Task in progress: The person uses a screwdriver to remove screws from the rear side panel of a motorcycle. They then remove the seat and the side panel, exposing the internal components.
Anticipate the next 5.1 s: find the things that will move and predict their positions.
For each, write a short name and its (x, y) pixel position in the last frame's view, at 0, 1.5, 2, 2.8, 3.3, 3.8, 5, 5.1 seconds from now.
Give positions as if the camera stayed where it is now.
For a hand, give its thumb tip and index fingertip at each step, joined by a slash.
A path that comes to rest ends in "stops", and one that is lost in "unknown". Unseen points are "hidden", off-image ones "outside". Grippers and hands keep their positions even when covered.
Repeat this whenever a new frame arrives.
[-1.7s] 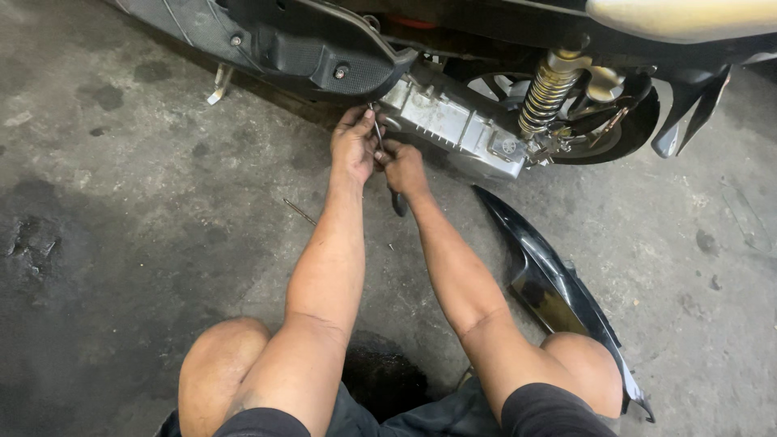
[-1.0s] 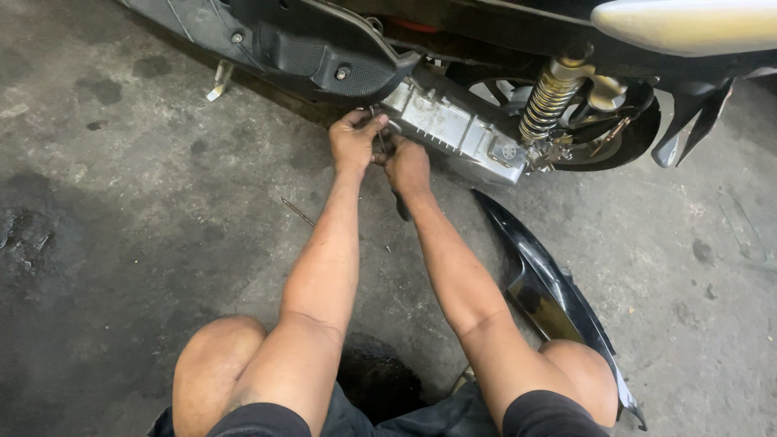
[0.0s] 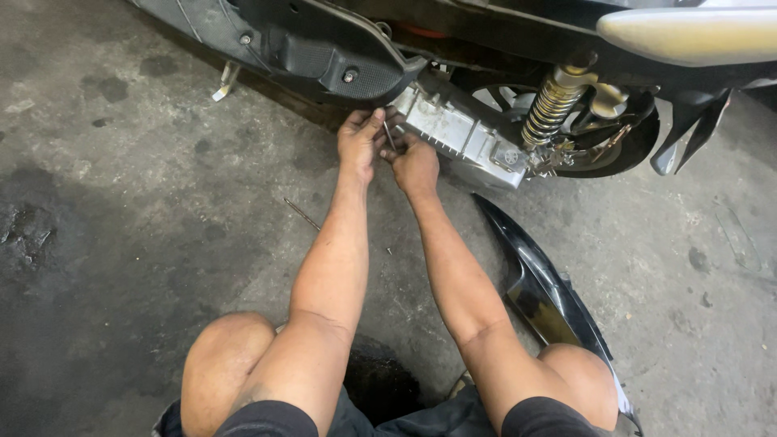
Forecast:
blue-handled screwdriver: (398, 168) (417, 180) (404, 173) (332, 200) (298, 167) (303, 172) (297, 159) (300, 160)
left hand: (381, 111)/(379, 112) (329, 99)/(359, 108) (373, 140)/(393, 146) (326, 123)/(328, 121) (311, 98)/(311, 88) (316, 98)/(317, 101) (312, 105)/(315, 114) (313, 106)/(316, 117)
right hand: (384, 154)/(394, 144) (403, 157)/(416, 158) (393, 161)/(404, 161) (321, 154)/(321, 154) (280, 186)/(279, 179) (289, 192)/(288, 179) (274, 183)/(271, 169) (279, 183)/(284, 178)

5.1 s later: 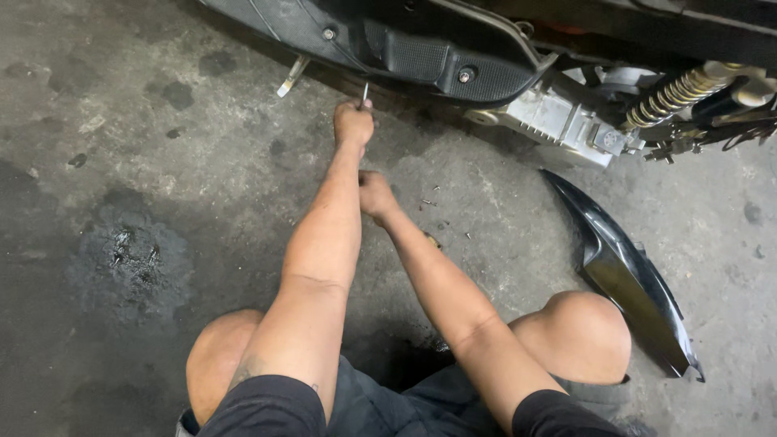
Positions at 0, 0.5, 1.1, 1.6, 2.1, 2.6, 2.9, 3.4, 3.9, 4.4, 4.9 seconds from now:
blue-handled screwdriver: (361, 160) (361, 164) (362, 158) (360, 157) (361, 164) (402, 176) (466, 160) (477, 150) (476, 146) (478, 146) (471, 145)
long black side skirt panel: (328, 69) (328, 69) (328, 69) (328, 69) (328, 69) (328, 69) (328, 69) (333, 79) (333, 80) (339, 81) (337, 87)
left hand: (370, 100)/(373, 112) (378, 101)/(370, 105) (374, 110)/(360, 112) (375, 107)/(362, 108) (372, 96)/(369, 97) (362, 86)/(362, 86) (361, 86)/(364, 91) (362, 90)/(364, 96) (353, 89)/(359, 91) (361, 106)/(366, 110) (412, 180)/(409, 186)
right hand: (344, 188)/(345, 181) (343, 194)/(348, 180) (351, 172)/(344, 167) (351, 159)/(351, 157) (357, 151)/(353, 150) (392, 163)/(394, 166) (478, 126)/(470, 136) (494, 114)/(482, 117) stops

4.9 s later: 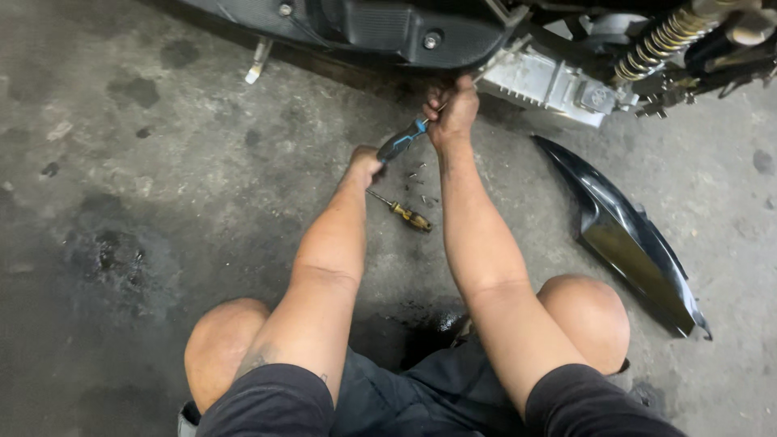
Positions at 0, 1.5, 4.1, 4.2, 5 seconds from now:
blue-handled screwdriver: (444, 107) (464, 168) hidden outside outside
left hand: (390, 149)/(387, 156) (405, 88)/(401, 83) (420, 19)/(429, 2) (422, 10)/outside outside
right hand: (461, 71)/(449, 75) (463, 128)/(452, 144) unknown

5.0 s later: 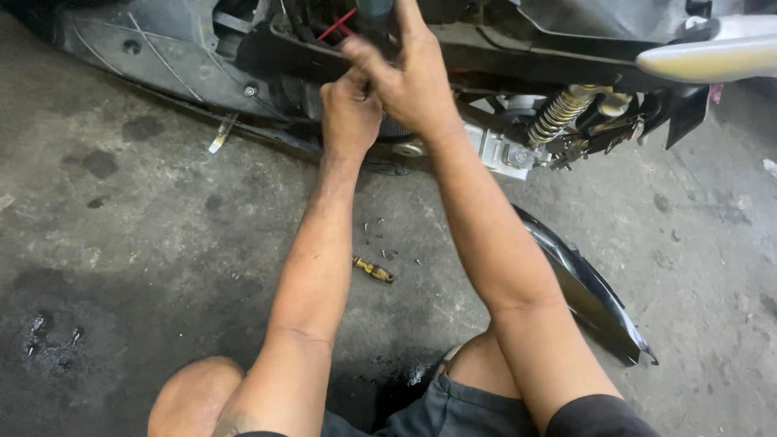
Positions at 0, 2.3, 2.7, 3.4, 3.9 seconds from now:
blue-handled screwdriver: (374, 42) (348, 36) (362, 34) (364, 36) (351, 43)
left hand: (381, 74)/(381, 65) (365, 62)/(369, 48) (380, 71)/(375, 62) (373, 83)/(375, 72) (366, 81)/(363, 80)
right hand: (350, 39)/outside outside (331, 30)/outside (357, 70)/(372, 54) (334, 67)/(354, 8)

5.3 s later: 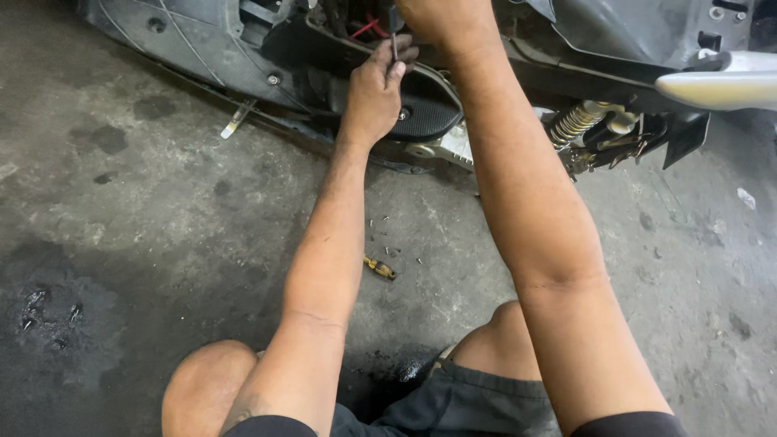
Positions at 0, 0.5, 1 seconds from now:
left hand: (402, 61)/(407, 39) (414, 60)/(411, 51) (397, 76)/(388, 65)

